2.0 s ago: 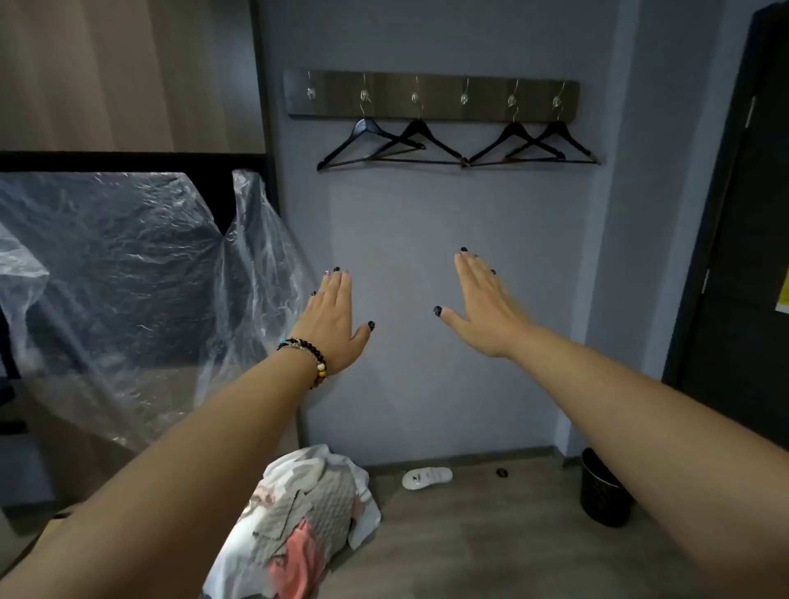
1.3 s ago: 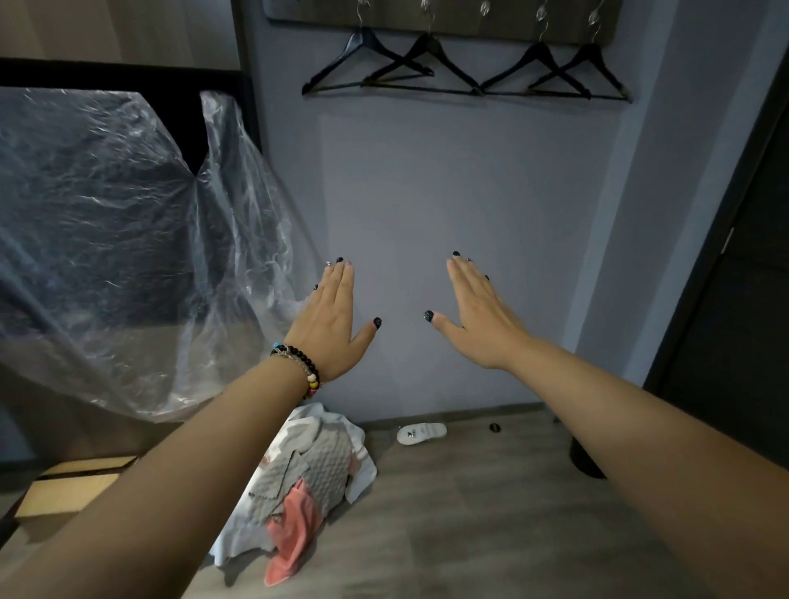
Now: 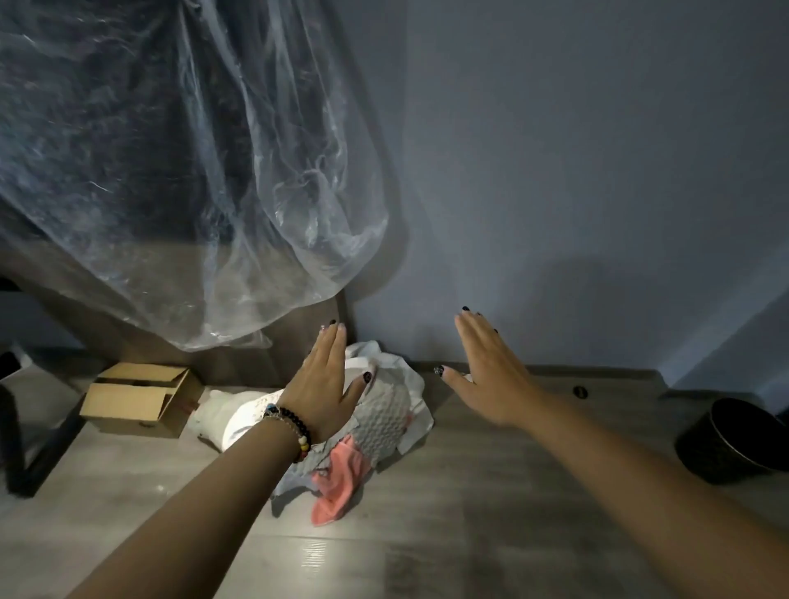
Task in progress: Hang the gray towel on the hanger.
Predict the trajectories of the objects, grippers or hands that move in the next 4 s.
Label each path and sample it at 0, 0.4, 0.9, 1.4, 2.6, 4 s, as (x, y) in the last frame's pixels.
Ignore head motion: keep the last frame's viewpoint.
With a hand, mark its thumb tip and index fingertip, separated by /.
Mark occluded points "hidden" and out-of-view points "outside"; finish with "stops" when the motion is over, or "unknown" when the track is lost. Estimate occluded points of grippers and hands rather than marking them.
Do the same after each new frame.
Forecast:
left hand: (366, 369)/(336, 322) (339, 354)/(317, 323) (317, 361)/(299, 343) (329, 413)/(313, 399) (331, 395)/(331, 394) (306, 413)/(288, 396)
right hand: (441, 363)/(460, 310) (406, 345)/(418, 310) (361, 356)/(374, 333) (359, 396)/(365, 380) (339, 411)/(339, 395) (355, 377)/(357, 380)

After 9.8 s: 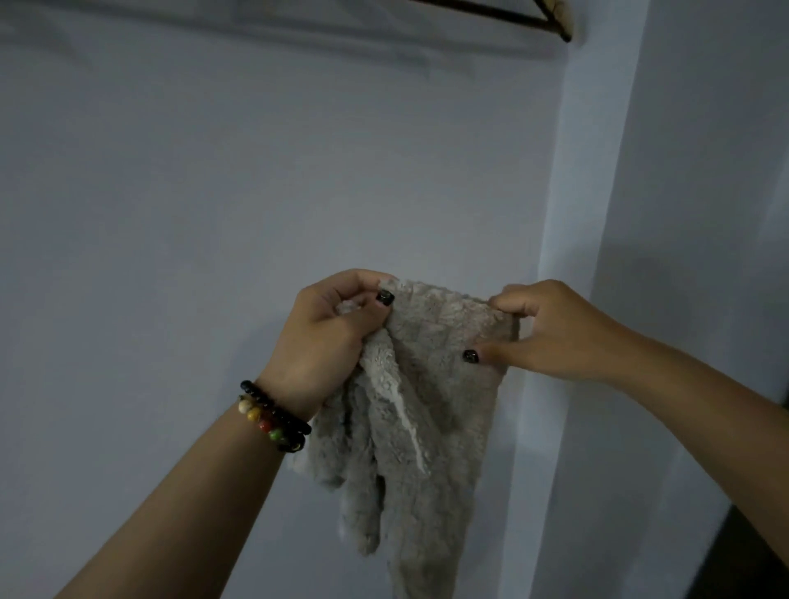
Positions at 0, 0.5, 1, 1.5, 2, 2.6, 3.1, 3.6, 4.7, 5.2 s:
gray textured towel: (441, 414) (394, 331) (461, 273) (512, 251) (490, 177) (493, 122) (448, 97) (521, 56) (468, 93) (475, 71)
gray textured towel: (357, 426) (313, 337) (324, 324) (427, 270) (399, 182) (384, 143) (329, 130) (374, 98) (340, 122) (347, 88)
black wooden hanger with chipped ends: (524, 15) (524, 15) (524, 15) (524, 15) (524, 15) (524, 15) outside outside outside outside
left hand: (379, 299)/(401, 292) (332, 225)/(345, 221) (368, 213)/(378, 215) (419, 132)/(412, 127) (461, 4)/(448, 11) outside outside outside outside outside
right hand: (462, 351)/(503, 347) (420, 250)/(435, 255) (470, 191)/(475, 175) (528, 142)/(557, 146) (565, 32)/(547, 36) outside outside outside outside outside

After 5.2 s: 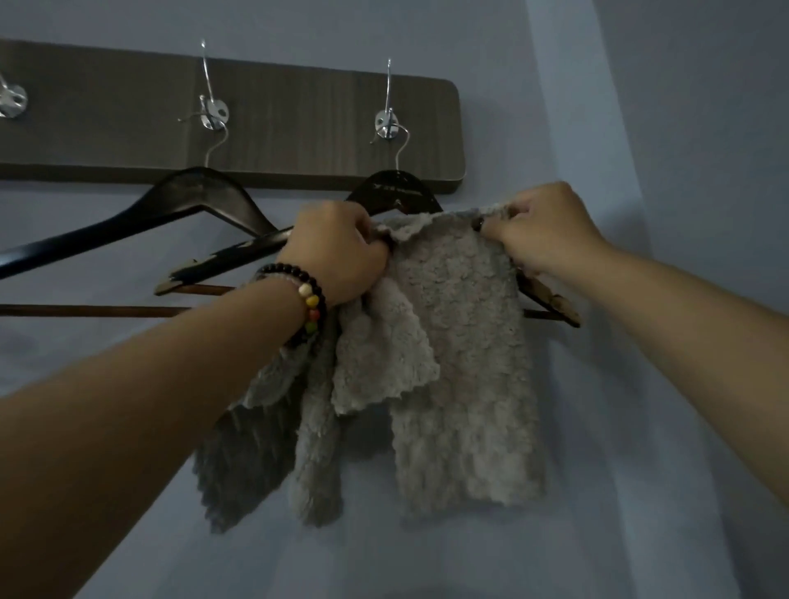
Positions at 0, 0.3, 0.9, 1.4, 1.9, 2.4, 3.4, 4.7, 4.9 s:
gray textured towel: (469, 364) (458, 338) (459, 382) (492, 367) (495, 354) (494, 355) (501, 333) (507, 335) (456, 365)
gray textured towel: (314, 395) (341, 402) (269, 445) (256, 446) (296, 457) (300, 457) (331, 466) (348, 461) (361, 463)
black wooden hanger with chipped ends: (388, 235) (388, 235) (382, 242) (367, 229) (379, 224) (387, 221) (394, 226) (408, 215) (389, 243)
left hand: (387, 225)/(377, 238) (390, 236)/(375, 246) (381, 293)/(376, 301) (359, 272)/(360, 276) (382, 268)/(388, 273) (382, 263)/(387, 270) (402, 267)/(403, 272) (398, 260)/(405, 254) (356, 255)/(360, 240)
right hand: (485, 223)/(501, 241) (478, 247)/(474, 238) (442, 286)/(466, 222) (428, 269)/(471, 326) (444, 267)/(471, 297) (428, 279)/(442, 246) (479, 270)/(462, 244) (494, 255)/(504, 239) (509, 320)/(507, 318)

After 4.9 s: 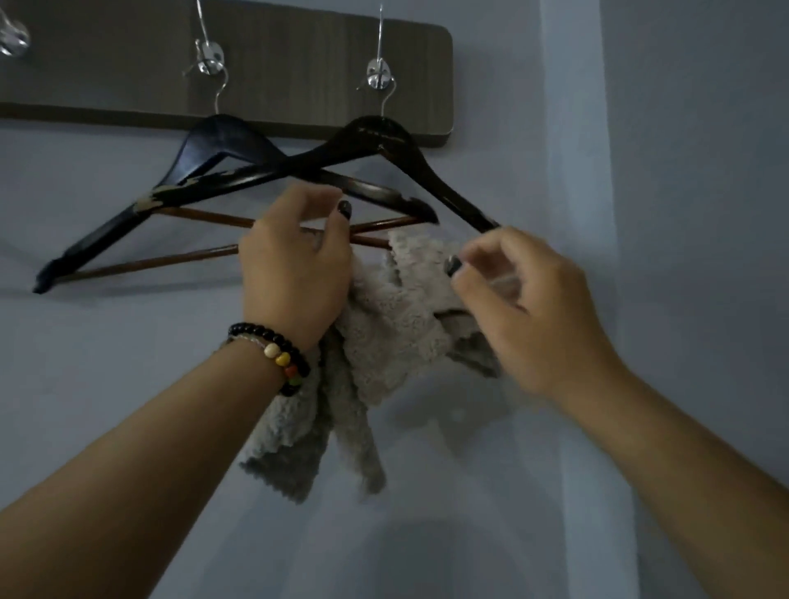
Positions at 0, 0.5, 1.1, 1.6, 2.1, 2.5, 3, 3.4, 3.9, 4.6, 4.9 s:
gray textured towel: (339, 371) outside outside hidden hidden hidden hidden hidden hidden hidden hidden
left hand: (338, 203)/(343, 190) (339, 462)/(326, 445) outside unknown
right hand: (457, 263)/(460, 263) (445, 512)/(456, 542) outside unknown

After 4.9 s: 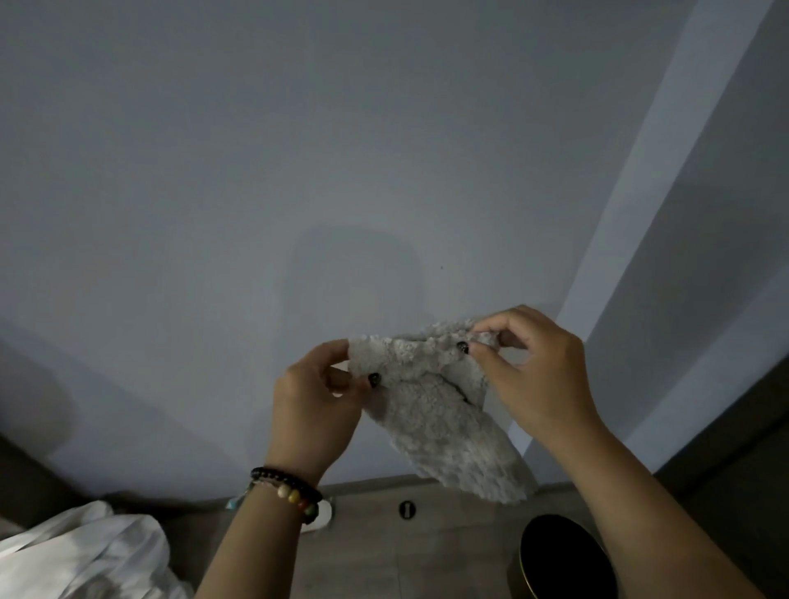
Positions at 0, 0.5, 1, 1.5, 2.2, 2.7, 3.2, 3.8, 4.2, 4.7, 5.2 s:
gray textured towel: (438, 408) (420, 384) (441, 409) (454, 354) (411, 206) (463, 33) outside outside outside outside outside
left hand: (365, 376)/(362, 345) (385, 373)/(361, 365) (375, 356)/(379, 343) (377, 312)/(384, 307) (392, 77)/(409, 60) outside outside outside outside outside outside
right hand: (472, 343)/(474, 338) (466, 326)/(475, 294) (484, 326)/(489, 307) (496, 272)/(492, 288) (433, 88)/(429, 88) outside outside outside outside outside outside

